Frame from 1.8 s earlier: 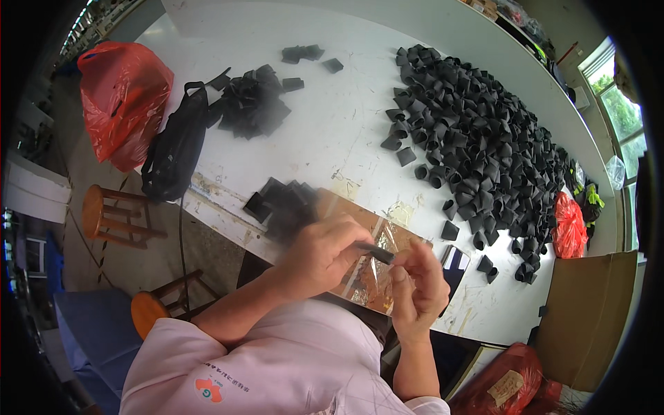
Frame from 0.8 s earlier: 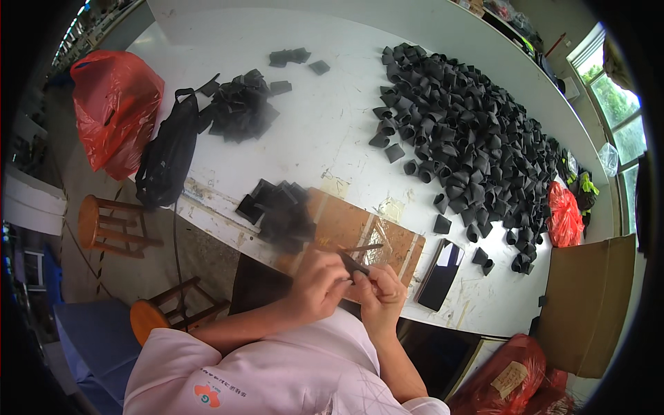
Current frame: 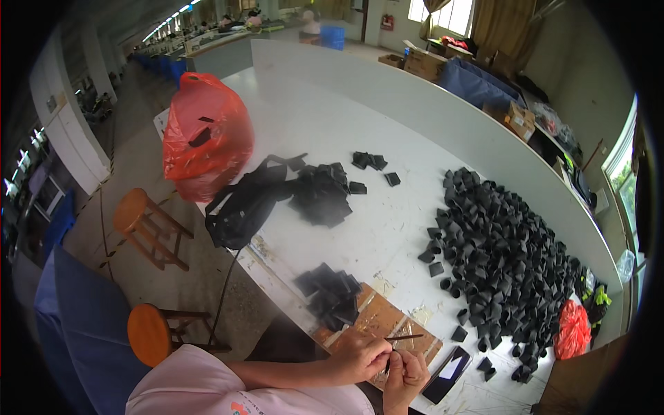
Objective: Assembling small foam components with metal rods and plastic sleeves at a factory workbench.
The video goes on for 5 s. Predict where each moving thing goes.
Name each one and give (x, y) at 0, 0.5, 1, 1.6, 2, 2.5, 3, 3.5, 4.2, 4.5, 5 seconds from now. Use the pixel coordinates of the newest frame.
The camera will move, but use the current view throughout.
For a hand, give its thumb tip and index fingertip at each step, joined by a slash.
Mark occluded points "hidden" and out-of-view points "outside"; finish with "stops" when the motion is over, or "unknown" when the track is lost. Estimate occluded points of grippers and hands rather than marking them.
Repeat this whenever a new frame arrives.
black fabric sleeve: (389, 362) (393, 353) (403, 335) (417, 339) (401, 328) (399, 332) (404, 336) hidden hidden hidden hidden
black fabric sleeve: hidden hidden hidden hidden hidden hidden hidden hidden (373, 334) (389, 359) (392, 367)
left hand: (387, 356)/(387, 351) (386, 354)/(391, 346) (396, 329)/(406, 321) (414, 342)/(423, 332) (389, 313)/(393, 317) (400, 336)/(402, 330) (387, 333)/(381, 335) (348, 334)/(346, 318) (362, 346)/(361, 344) (377, 362)/(381, 351) (389, 359)/(390, 358)
right hand: (393, 356)/(396, 351) (400, 357)/(397, 356) (420, 329)/(407, 338) (396, 348)/(420, 331) (409, 337)/(416, 334) (405, 340)/(411, 333) (416, 342)/(420, 336) (419, 343)/(405, 350) (383, 348)/(371, 356) (402, 349)/(394, 347) (404, 351)/(400, 344)

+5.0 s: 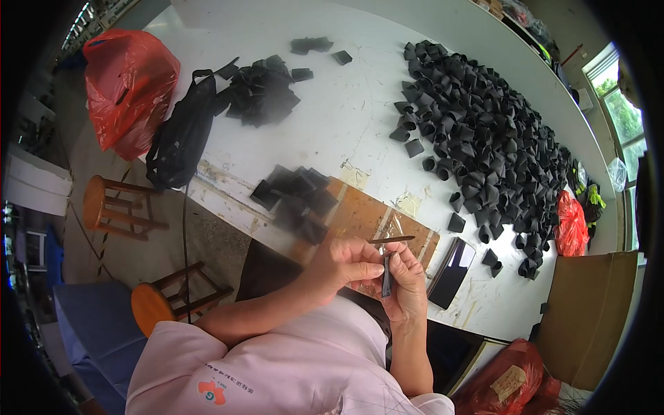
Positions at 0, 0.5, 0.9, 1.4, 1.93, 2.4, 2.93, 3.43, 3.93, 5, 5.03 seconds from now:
black fabric sleeve: (386, 278) (382, 268) (382, 251) (399, 245) (408, 244) (385, 226) (388, 233) (411, 225) hidden hidden hidden
left hand: (379, 269)/(381, 266) (384, 265)/(379, 263) (374, 247)/(375, 238) (376, 232)/(390, 218) (400, 242)/(409, 224) (367, 215)/(370, 212) (382, 232)/(388, 218) (347, 196)/(346, 195) (327, 209)/(323, 200) (362, 242)/(364, 237) (364, 240)/(367, 234)
right hand: (396, 256)/(390, 247) (385, 261)/(390, 260) (388, 253)/(390, 251) (420, 229)/(403, 240) (395, 254)/(417, 228) (388, 247)/(412, 228) (403, 250)/(408, 240) (423, 236)/(426, 236) (398, 249)/(384, 262) (365, 256)/(378, 239) (367, 253)/(382, 232)

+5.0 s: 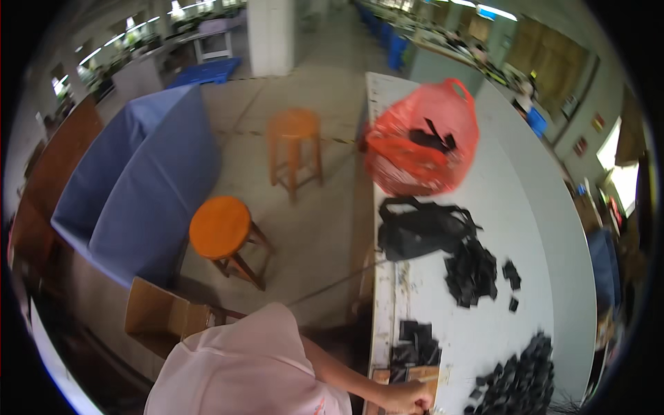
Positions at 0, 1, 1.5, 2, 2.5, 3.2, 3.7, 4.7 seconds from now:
left hand: (420, 410)/(424, 409) (442, 365)/(445, 359) (435, 327)/(438, 324) (435, 317)/(439, 317) (435, 320)/(432, 318) (418, 321)/(422, 321) (413, 317)/(415, 317) outside
right hand: outside/(427, 414) (392, 332)/(395, 334) (340, 297)/(344, 297) (323, 288)/(325, 289) (321, 282)/(323, 285) (320, 271)/(318, 277) (309, 273)/(305, 281) outside

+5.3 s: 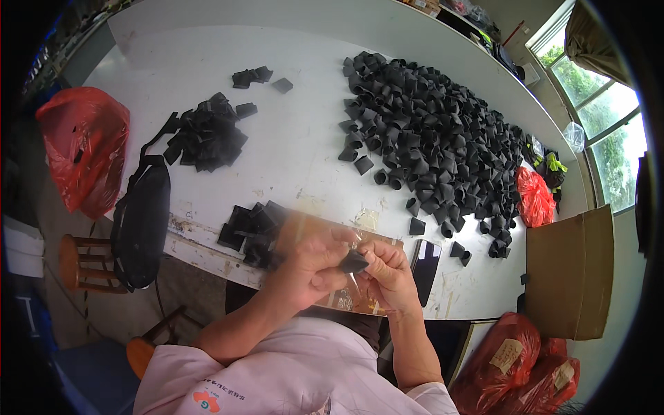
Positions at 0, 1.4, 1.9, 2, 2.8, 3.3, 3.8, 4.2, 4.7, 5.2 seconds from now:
black fabric sleeve: hidden hidden hidden hidden (328, 281) (341, 307) (343, 299) (343, 284) (363, 269) (364, 268)
left hand: (344, 248)/(353, 238) (323, 251)/(325, 251) (358, 264)/(360, 259) (360, 269)/(360, 263) (321, 294)/(321, 291) (333, 292)/(336, 293) (340, 294)/(338, 290) (335, 284)/(336, 274) (339, 264)/(346, 247) (365, 268)/(372, 253)
right hand: (371, 254)/(359, 256) (356, 267)/(361, 253) (358, 274)/(361, 263) (361, 272)/(365, 264) (340, 273)/(320, 281) (349, 294)/(342, 298) (337, 294)/(343, 287) (352, 276)/(355, 275) (380, 252)/(370, 258) (356, 274)/(376, 253)

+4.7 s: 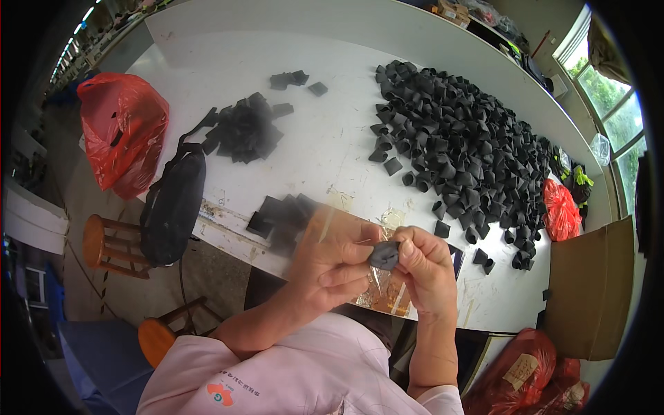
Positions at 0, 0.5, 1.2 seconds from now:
left hand: (361, 248)/(370, 232) (386, 255)/(394, 240) (347, 240)/(349, 241)
right hand: (402, 239)/(392, 246) (377, 261)/(398, 242) (398, 249)/(395, 247)

